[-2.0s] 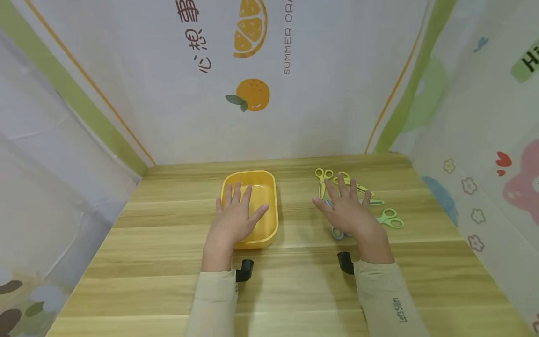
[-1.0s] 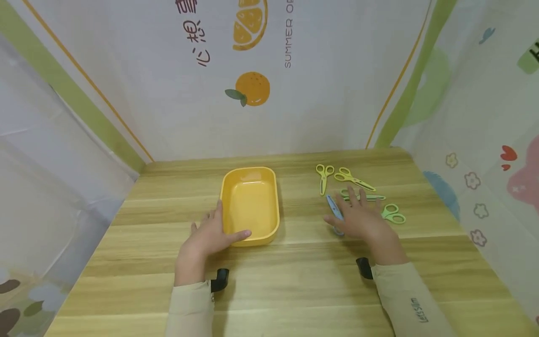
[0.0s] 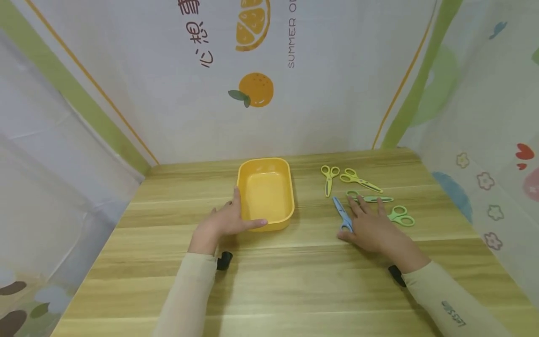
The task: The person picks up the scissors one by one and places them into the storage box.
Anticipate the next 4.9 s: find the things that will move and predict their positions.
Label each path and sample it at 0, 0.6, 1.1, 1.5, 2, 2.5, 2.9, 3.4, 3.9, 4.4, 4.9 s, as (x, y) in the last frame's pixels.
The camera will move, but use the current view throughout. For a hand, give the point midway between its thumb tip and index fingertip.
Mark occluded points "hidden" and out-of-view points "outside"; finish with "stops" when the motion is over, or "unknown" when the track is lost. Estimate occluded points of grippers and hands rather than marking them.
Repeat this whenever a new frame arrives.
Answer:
blue scissors: (344, 216) (344, 216) (342, 220) (339, 214) (339, 187) (323, 175) (300, 170) (280, 177) (272, 188) (267, 195) (260, 199)
right hand: (339, 224) (340, 227) (342, 236) (338, 226) (338, 203) (322, 190) (298, 185) (278, 192) (270, 200) (267, 212) (257, 213)

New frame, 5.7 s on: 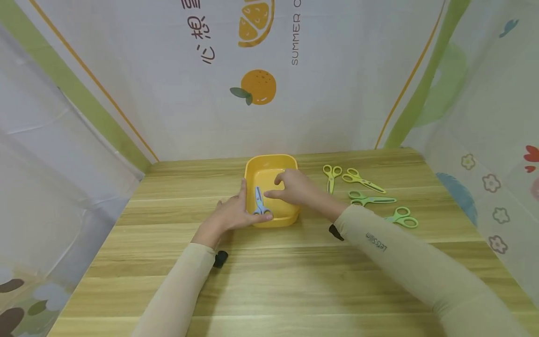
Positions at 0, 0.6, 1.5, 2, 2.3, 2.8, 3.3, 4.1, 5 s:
green scissors: (393, 219) (393, 219) (393, 219) (393, 219) (382, 224) (384, 223) (359, 220) (338, 219) (339, 217)
right hand: (267, 190) (290, 185) (323, 193) (355, 213) (378, 219) (387, 224) (359, 222) (337, 232) (338, 236)

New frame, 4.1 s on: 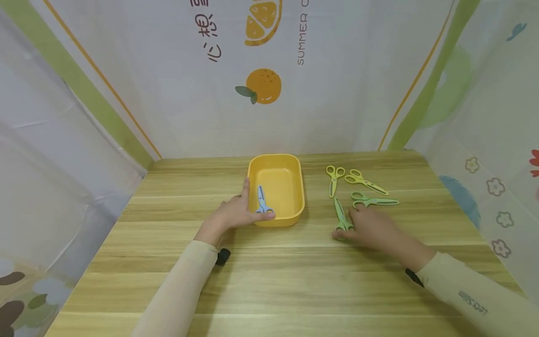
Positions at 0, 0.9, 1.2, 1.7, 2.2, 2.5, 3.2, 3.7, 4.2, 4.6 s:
green scissors: (343, 219) (343, 217) (345, 213) (345, 196) (333, 181) (322, 178) (299, 174) (280, 185) (276, 198) (276, 205)
right hand: (339, 233) (341, 236) (339, 227) (341, 213) (327, 196) (314, 191) (294, 189) (281, 196) (280, 206) (280, 198)

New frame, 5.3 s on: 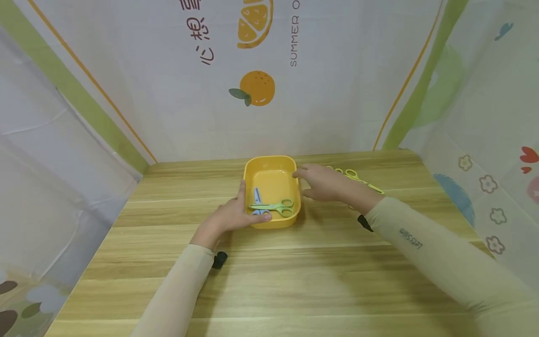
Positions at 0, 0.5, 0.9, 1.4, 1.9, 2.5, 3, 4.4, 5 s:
green scissors: (369, 202) (369, 202) (369, 202) (369, 202) (369, 202) (362, 199) stops
right hand: (293, 187) (306, 181) (322, 181) (340, 184) (348, 189) (351, 198) (353, 208) (351, 206) (349, 200)

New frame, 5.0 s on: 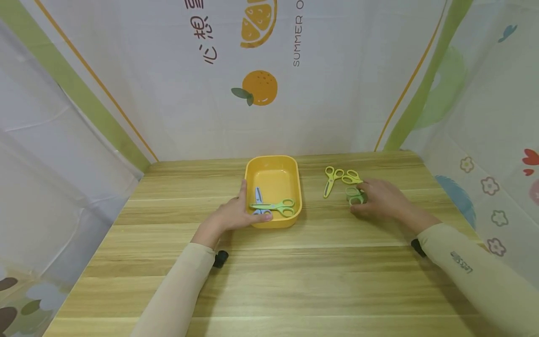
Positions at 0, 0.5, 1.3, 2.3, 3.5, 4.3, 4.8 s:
green scissors: (362, 197) (354, 190) (325, 175) (277, 173) (271, 187) stops
right hand: (351, 201) (347, 193) (319, 180) (270, 186) (280, 172) (308, 159) (319, 158)

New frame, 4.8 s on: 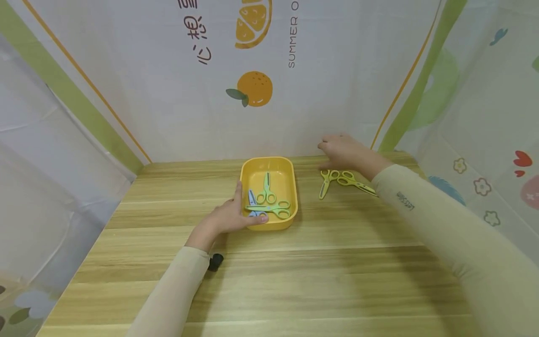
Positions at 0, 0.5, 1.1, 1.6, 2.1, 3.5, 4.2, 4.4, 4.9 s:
yellow scissors: (357, 183) (357, 183) (357, 183) (349, 179) (349, 179) (348, 179) (345, 172) (347, 167) (349, 163)
right hand: (315, 160) (329, 165) (341, 177) (341, 183) (341, 184) (339, 184) (339, 180) (340, 176) (342, 170)

